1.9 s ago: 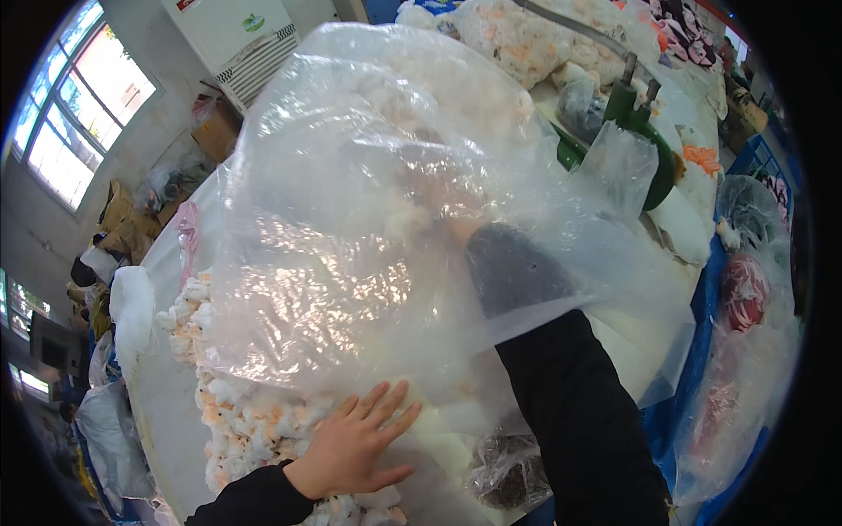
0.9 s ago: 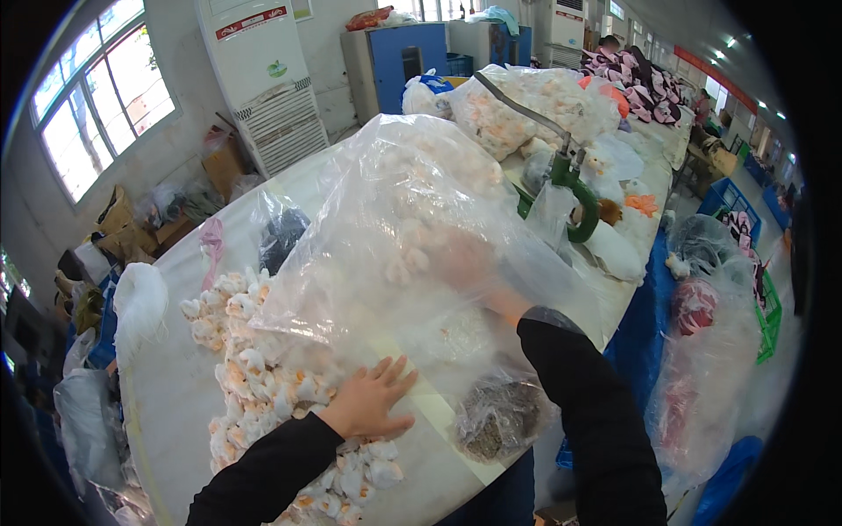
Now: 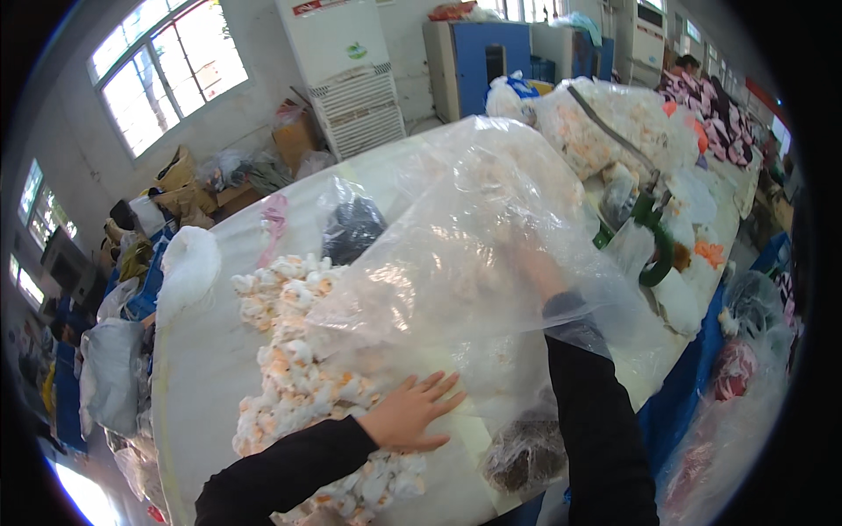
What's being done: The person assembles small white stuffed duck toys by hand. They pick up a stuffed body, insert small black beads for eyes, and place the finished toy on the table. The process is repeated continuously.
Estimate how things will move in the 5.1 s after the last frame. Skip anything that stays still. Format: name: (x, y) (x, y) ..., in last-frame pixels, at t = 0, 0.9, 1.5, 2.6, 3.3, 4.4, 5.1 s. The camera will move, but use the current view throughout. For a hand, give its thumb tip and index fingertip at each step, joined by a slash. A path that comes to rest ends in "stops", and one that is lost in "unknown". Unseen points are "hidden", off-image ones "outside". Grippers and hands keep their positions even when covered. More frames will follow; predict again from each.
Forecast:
large clear plastic bag: (474, 250) (471, 329) stops
small white plush duck: hidden (409, 482) (409, 482) (437, 479) (447, 514) outside outside
left hand: (445, 435)/(464, 390) (283, 474)/(277, 451) (310, 463)/(314, 457) (237, 455)/(217, 419) outside/(327, 497) (471, 522)/(469, 516) outside
right hand: (510, 250)/(508, 235) (464, 496)/(468, 501) (460, 498)/(458, 493) (440, 477)/(446, 470) (458, 518)/(463, 519) outside outside

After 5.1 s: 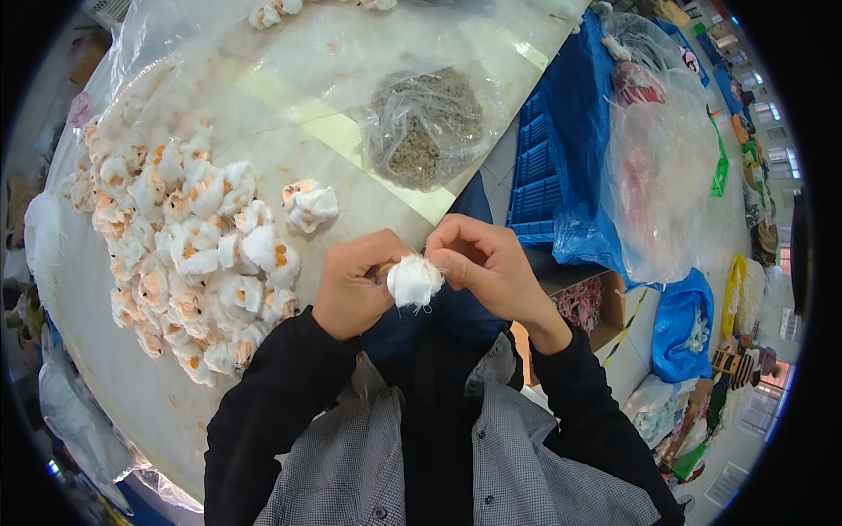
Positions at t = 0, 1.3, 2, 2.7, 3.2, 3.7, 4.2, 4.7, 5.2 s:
small white plush duck: (413, 281) (394, 261) (400, 272) (408, 276) (404, 281) (411, 225) (405, 229) (392, 234) (391, 227)
left hand: (420, 272)/(412, 273) (386, 246)/(381, 252) (396, 257)/(397, 263) (413, 266)/(403, 267) (417, 272)/(408, 271) (404, 259)/(415, 227) (402, 248)/(394, 211) (395, 248)/(390, 219) (408, 235)/(396, 202)
right hand: (431, 258)/(433, 261) (422, 164)/(425, 159) (411, 230)/(407, 231) (425, 262)/(428, 254) (425, 268)/(428, 260) (431, 246)/(433, 231) (423, 252)/(431, 238) (412, 252)/(419, 234) (412, 241)/(421, 237)

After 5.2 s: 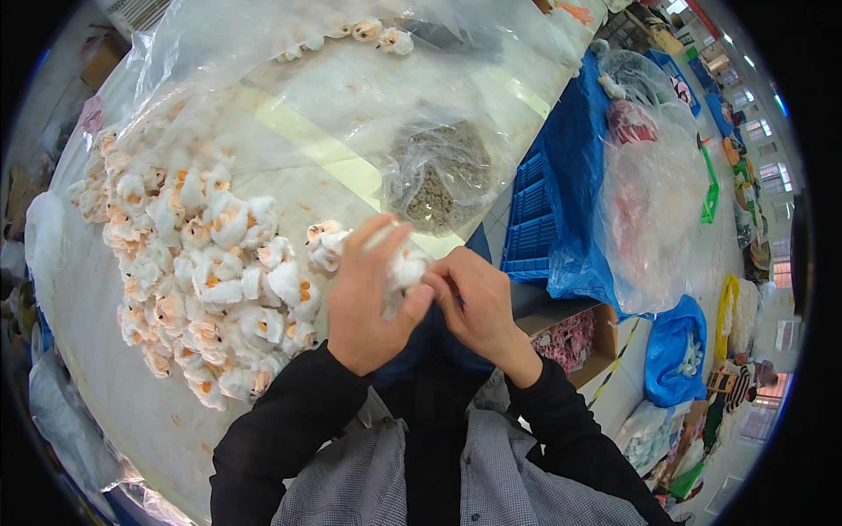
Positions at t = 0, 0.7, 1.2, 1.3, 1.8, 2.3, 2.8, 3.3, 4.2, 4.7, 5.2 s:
small white plush duck: (407, 270) (390, 296) (385, 292) (389, 293) (392, 297) (394, 294) (398, 301) (402, 301) (309, 54) stops
small white plush duck: (328, 245) (328, 245) (328, 245) (328, 245) (328, 245) (328, 245) (328, 245) (328, 245) (341, 244) (386, 267) (384, 290)
left hand: (423, 277)/(413, 246) (398, 290)/(397, 288) (394, 286)/(393, 286) (396, 287)/(395, 287) (404, 291)/(402, 288) (404, 289)/(402, 285) (411, 295)/(407, 288) (413, 294)/(409, 288) (346, 267)/(341, 242) (377, 274)/(378, 252) (384, 289)/(381, 267)
right hand: (424, 281)/(432, 278) (434, 229)/(441, 223) (431, 218)/(431, 214) (420, 252)/(417, 249) (414, 284)/(417, 279) (417, 290)/(423, 283) (419, 294)/(425, 287) (420, 292)/(422, 285) (400, 143)/(399, 154) (396, 282)/(399, 250) (406, 305)/(407, 289)

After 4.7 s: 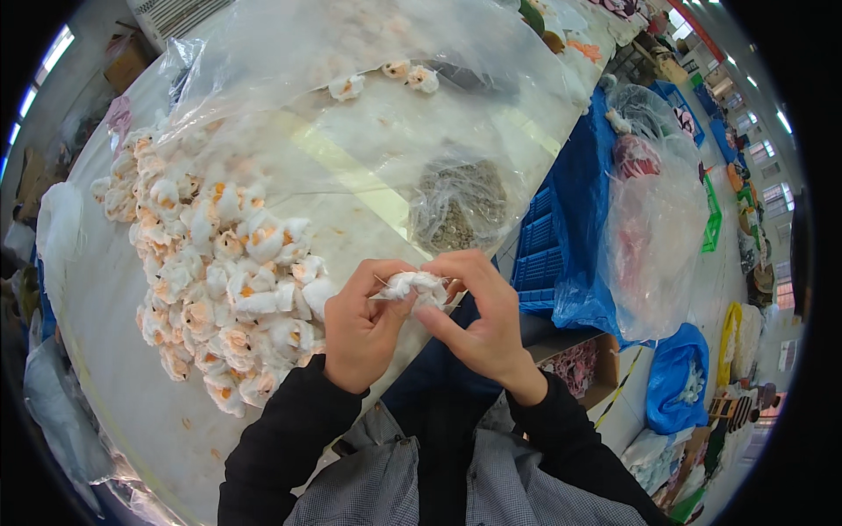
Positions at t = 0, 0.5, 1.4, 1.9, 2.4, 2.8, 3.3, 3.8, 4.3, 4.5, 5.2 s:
small white plush duck: (414, 288) (412, 308) (423, 323) (426, 307) (428, 329) (414, 321) (411, 311) stops
left hand: (405, 294)/(407, 275) (408, 309)/(408, 289) (424, 318)/(419, 298) (422, 316)/(420, 284) (437, 322)/(433, 313) (418, 312)/(415, 308) (416, 305)/(415, 296) (417, 304)/(415, 295) (416, 302)/(414, 292) (416, 303)/(414, 296) (419, 313)/(419, 302)
right hand: (424, 302)/(429, 273) (429, 323)/(433, 308) (446, 323)/(446, 310) (450, 306)/(454, 300) (441, 311)/(448, 306) (447, 283)/(454, 277) (454, 211)/(455, 205) (458, 242)/(455, 236) (431, 289)/(425, 285) (429, 291)/(428, 284) (430, 302)/(431, 299)

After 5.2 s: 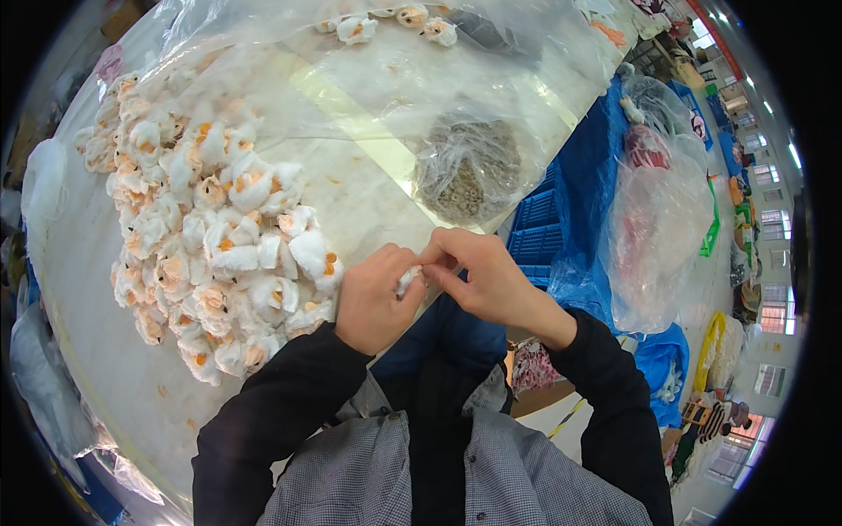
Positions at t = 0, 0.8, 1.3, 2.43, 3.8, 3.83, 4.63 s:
left hand: (417, 278)/(418, 266) (407, 272)/(421, 246) (407, 278)/(413, 259) (420, 292)/(425, 272) (415, 270)/(415, 263) stops
right hand: (431, 268)/(432, 264) (423, 295)/(438, 264) (435, 287)/(439, 273) (446, 276)/(440, 279) (452, 197)/(457, 191) (449, 196)/(454, 190) (441, 237)/(442, 235)

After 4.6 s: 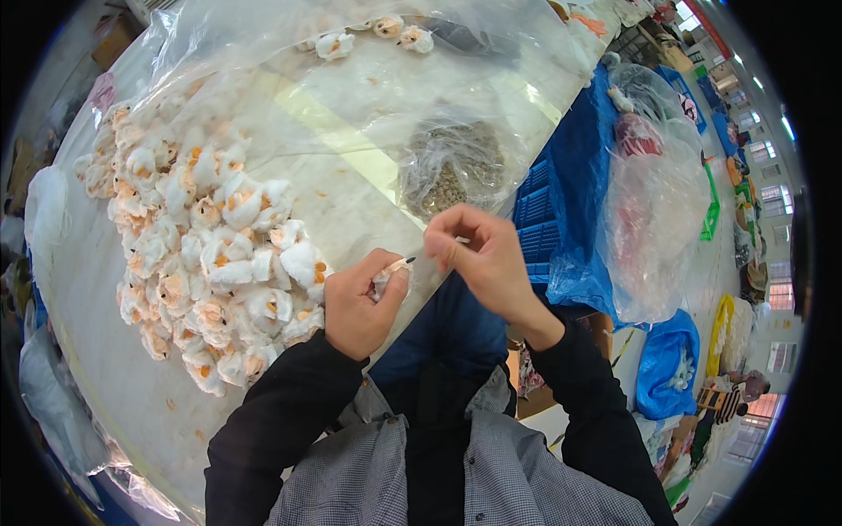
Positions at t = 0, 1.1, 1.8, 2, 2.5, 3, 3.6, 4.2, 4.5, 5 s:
small white plush duck: (392, 276) (390, 289) (402, 285) (407, 266) (433, 45) stops
small white plush duck: (276, 201) (276, 201) (276, 201) (276, 201) (276, 201) (366, 180) (389, 258) (378, 262) (387, 256) (383, 252)
left hand: (403, 273)/(403, 267) (405, 283)/(404, 280) (414, 283)/(411, 277) (410, 276)/(407, 255) (423, 276)/(424, 269) (416, 271)/(415, 259) (390, 282)/(380, 235) (379, 278)/(372, 247) (394, 269)/(382, 242) (386, 261)/(372, 236)
right hand: (426, 240)/(428, 239) (416, 276)/(424, 276) (419, 281)/(426, 277) (424, 269)/(429, 265) (292, 198)/(277, 172) (371, 178)/(374, 178) (523, 200)/(509, 173) unknown

